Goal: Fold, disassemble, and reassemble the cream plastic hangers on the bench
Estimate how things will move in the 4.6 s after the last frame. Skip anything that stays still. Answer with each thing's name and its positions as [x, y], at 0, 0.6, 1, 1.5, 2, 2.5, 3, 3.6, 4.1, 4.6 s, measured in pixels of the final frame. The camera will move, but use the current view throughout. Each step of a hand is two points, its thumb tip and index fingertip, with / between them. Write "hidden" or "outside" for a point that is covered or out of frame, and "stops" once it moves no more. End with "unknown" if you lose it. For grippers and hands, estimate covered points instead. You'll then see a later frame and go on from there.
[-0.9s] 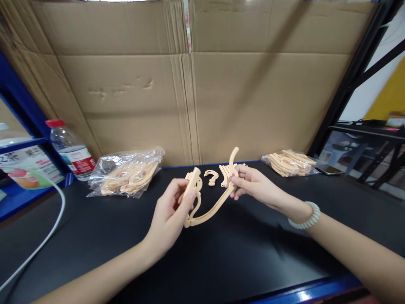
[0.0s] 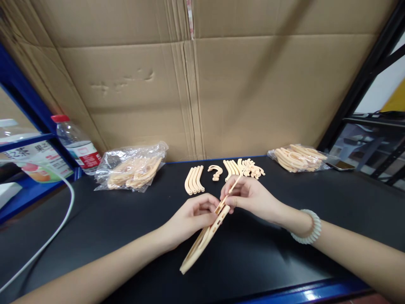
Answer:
cream folding hanger body: [204, 236] [199, 238] [199, 245] [196, 226] [205, 221] [208, 219] [205, 211] [205, 196] [202, 196] [200, 199]
small cream hanger end piece: [233, 187] [238, 185] [245, 204] [255, 142] [257, 157] hidden hidden hidden hidden hidden
curved cream hanger arm: hidden hidden hidden hidden hidden hidden hidden [240, 192] [239, 189] [234, 187]
left hand: [223, 217]/[221, 212] [223, 210]/[219, 226] [226, 219]/[220, 236] [218, 204]/[223, 204] [213, 200]/[216, 193] [211, 198]/[216, 192] [207, 188]/[216, 194] [204, 191]/[208, 188] [203, 187]/[205, 189] [198, 186]/[203, 195]
right hand: [222, 203]/[226, 198] [222, 207]/[224, 210] [228, 211]/[229, 225] [251, 159]/[246, 149] [268, 162]/[258, 158] [246, 169]/[239, 162] [210, 235]/[214, 236] [224, 198]/[227, 206] [224, 202]/[228, 211] [226, 194]/[229, 196]

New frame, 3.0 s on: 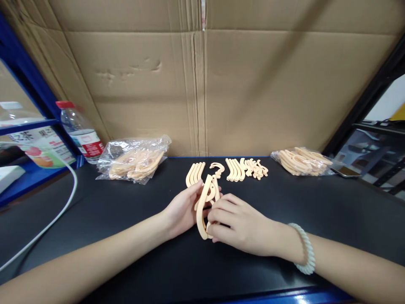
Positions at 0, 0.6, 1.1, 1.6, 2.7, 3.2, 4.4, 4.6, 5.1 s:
cream folding hanger body: [206, 207] [206, 192] [204, 192] [202, 194] [207, 201] [207, 201] [204, 196] [203, 190] [204, 200]
curved cream hanger arm: hidden [244, 191] [243, 187] [238, 184] [229, 169] [229, 168] [224, 168] stops
small cream hanger end piece: hidden hidden hidden hidden hidden hidden hidden [231, 189] [232, 201]
cream hanger hook: hidden hidden hidden hidden hidden hidden [218, 218] [214, 217] [206, 223]
left hand: [209, 183]/[218, 190] [207, 187]/[211, 184] [206, 182]/[207, 185] [200, 181]/[204, 190] [208, 185]/[210, 192] [208, 184]/[210, 189] [209, 189]/[210, 177] [205, 188]/[208, 176] [206, 196]/[213, 186]
right hand: [210, 231]/[214, 232] [226, 196]/[228, 204] [226, 199]/[229, 208] [228, 191]/[231, 194] [227, 179]/[224, 176] [227, 180]/[224, 177] [222, 198]/[212, 184] [228, 184]/[223, 176] [222, 190]/[219, 195]

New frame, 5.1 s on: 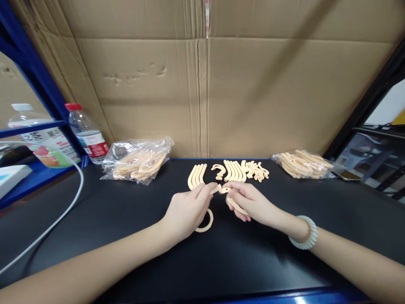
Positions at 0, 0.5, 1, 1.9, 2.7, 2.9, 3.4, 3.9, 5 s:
cream folding hanger body: [206, 201] [201, 210] [199, 212] [191, 224] [190, 210] [197, 206] [209, 187] [199, 192] [177, 163]
small cream hanger end piece: [234, 202] [234, 212] [234, 212] [253, 158] hidden hidden hidden hidden hidden
cream hanger hook: [208, 224] [204, 231] [206, 232] [211, 226] [212, 192] [222, 191] [233, 197] [231, 189] [234, 187]
left hand: [208, 197]/[216, 188] [198, 207]/[208, 206] [198, 208]/[209, 205] [212, 187]/[211, 196] [203, 177]/[199, 183] [203, 176]/[200, 183] [215, 206]/[224, 190] [209, 208]/[214, 213] [180, 182]/[190, 185]
right hand: [224, 191]/[221, 196] [217, 201]/[223, 212] [221, 199]/[227, 215] [260, 159]/[252, 160] [219, 226]/[207, 210] [221, 222]/[217, 213] [228, 204]/[229, 204] [223, 213]/[225, 210] [229, 190]/[226, 196]

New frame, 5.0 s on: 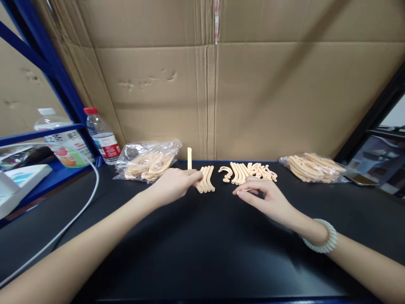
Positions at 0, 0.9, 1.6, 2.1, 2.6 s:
cream folding hanger body: [190, 164] [200, 179] [190, 171] stops
cream hanger hook: [244, 189] [245, 188] [237, 177] [224, 169] [225, 167]
left hand: [189, 183]/[198, 186] [207, 193]/[208, 184] [227, 218]/[220, 189] [219, 201]/[212, 179] [218, 200]/[214, 179]
right hand: [238, 192]/[235, 198] [240, 189]/[236, 194] [236, 182]/[231, 180] [224, 178]/[220, 181] [237, 175]/[233, 165]

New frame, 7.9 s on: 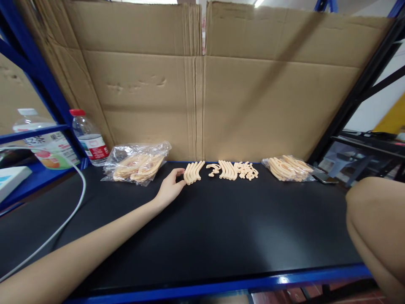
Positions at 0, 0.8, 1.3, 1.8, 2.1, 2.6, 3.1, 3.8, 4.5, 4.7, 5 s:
cream folding hanger body: [187, 174] [187, 174] [188, 172] [184, 171] [183, 171] [186, 171] [177, 179] [198, 186] [199, 191] [201, 193] [202, 195]
cream hanger hook: [215, 169] [215, 169] [215, 169] [215, 169] [213, 169] [227, 165] [227, 181] [225, 183] [224, 182] [223, 180] [222, 180]
left hand: [186, 180]/[186, 171] [186, 184]/[190, 173] [186, 184]/[191, 174] [185, 185]/[191, 176] [186, 183]/[189, 182] [184, 183]/[187, 182] [177, 180]/[178, 179] [206, 188]/[200, 187] [206, 193]/[203, 192] [207, 195]/[205, 195] [208, 197]/[205, 197]

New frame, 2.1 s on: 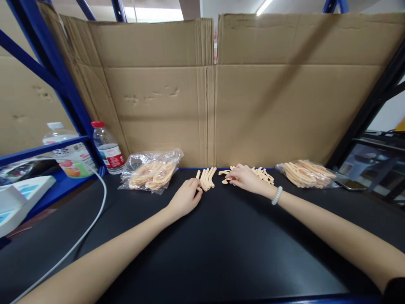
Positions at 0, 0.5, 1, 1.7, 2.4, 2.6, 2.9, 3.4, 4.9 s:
cream folding hanger body: [197, 178] [200, 177] [191, 186] [215, 194] [217, 199] [218, 202] [220, 204] [217, 200] [215, 199]
cream hanger hook: [227, 175] [242, 172] [244, 189] [243, 190] [242, 190] [240, 188] [240, 187] [243, 191] [232, 189]
left hand: [200, 190]/[204, 190] [199, 190]/[201, 190] [192, 187]/[192, 186] [225, 197]/[218, 195] [224, 201]/[221, 201] [225, 204]/[223, 204] [227, 206]/[224, 206] [225, 202]/[222, 203] [227, 196]/[219, 198]
right hand: [229, 180]/[227, 182] [240, 168]/[237, 170] [241, 190]/[239, 188] [240, 195]/[239, 193] [238, 197]/[238, 200] [236, 198]/[238, 202] [235, 198]/[238, 202] [239, 192]/[239, 198] [231, 202]/[233, 206]

